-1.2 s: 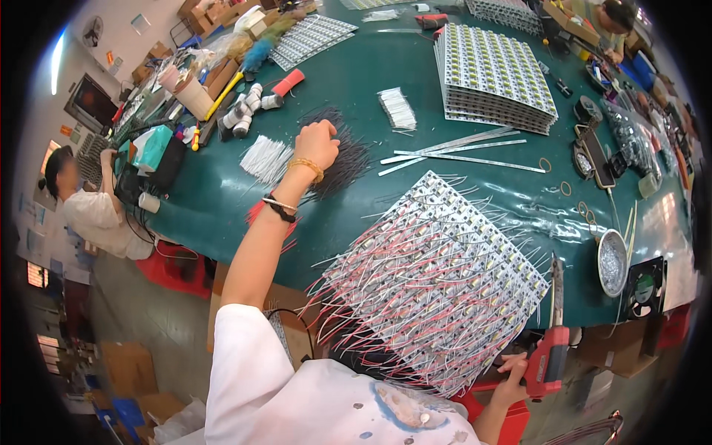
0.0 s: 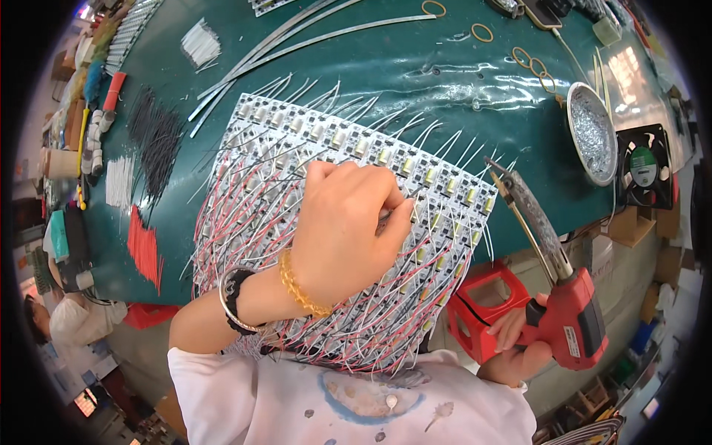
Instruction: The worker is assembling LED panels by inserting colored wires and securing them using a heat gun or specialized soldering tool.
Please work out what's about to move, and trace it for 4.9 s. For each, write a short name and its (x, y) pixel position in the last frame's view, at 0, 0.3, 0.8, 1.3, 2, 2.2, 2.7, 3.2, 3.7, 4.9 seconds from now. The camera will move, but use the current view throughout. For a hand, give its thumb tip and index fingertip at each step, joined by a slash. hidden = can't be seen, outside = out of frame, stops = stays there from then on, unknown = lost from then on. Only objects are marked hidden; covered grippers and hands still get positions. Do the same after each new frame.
red soldering gun: (567, 295) (543, 284) (571, 279) (563, 286) (547, 279) (544, 275) (529, 244) (533, 244) (553, 269) (543, 282)
small bunch of black wires: (296, 178) (295, 176) (303, 176) (290, 178) (297, 186) (298, 188) hidden hidden hidden (332, 187)
left hand: (400, 207)/(391, 214) (401, 209)/(387, 218) (419, 207)/(416, 204) (397, 201)/(387, 207) (399, 201)/(396, 208) (403, 202)/(391, 210) (410, 199)/(395, 207) (371, 218)/(362, 220) (428, 220)/(421, 220) (418, 213)/(417, 215)
right hand: (545, 359)/(541, 288) (556, 349)/(531, 288) (565, 345)/(542, 281) (549, 368)/(526, 300) (538, 352)/(522, 295) (540, 346)/(525, 284) (533, 303)/(519, 261) (535, 296)/(520, 255) (545, 336)/(528, 278) (559, 341)/(542, 286)

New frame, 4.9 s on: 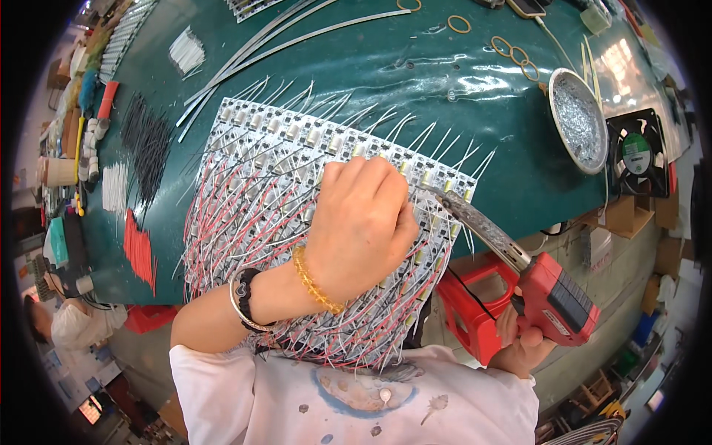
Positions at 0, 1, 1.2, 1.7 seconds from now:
red soldering gun: (534, 274) (556, 291) (547, 287) (535, 278)
small bunch of black wires: (310, 184) (322, 189) stops
left hand: (399, 206)/(396, 208) (416, 212)/(416, 209) stops
right hand: (552, 334)/(533, 278) (551, 352)/(531, 291) (551, 349)/(531, 290) (550, 343)/(533, 284)

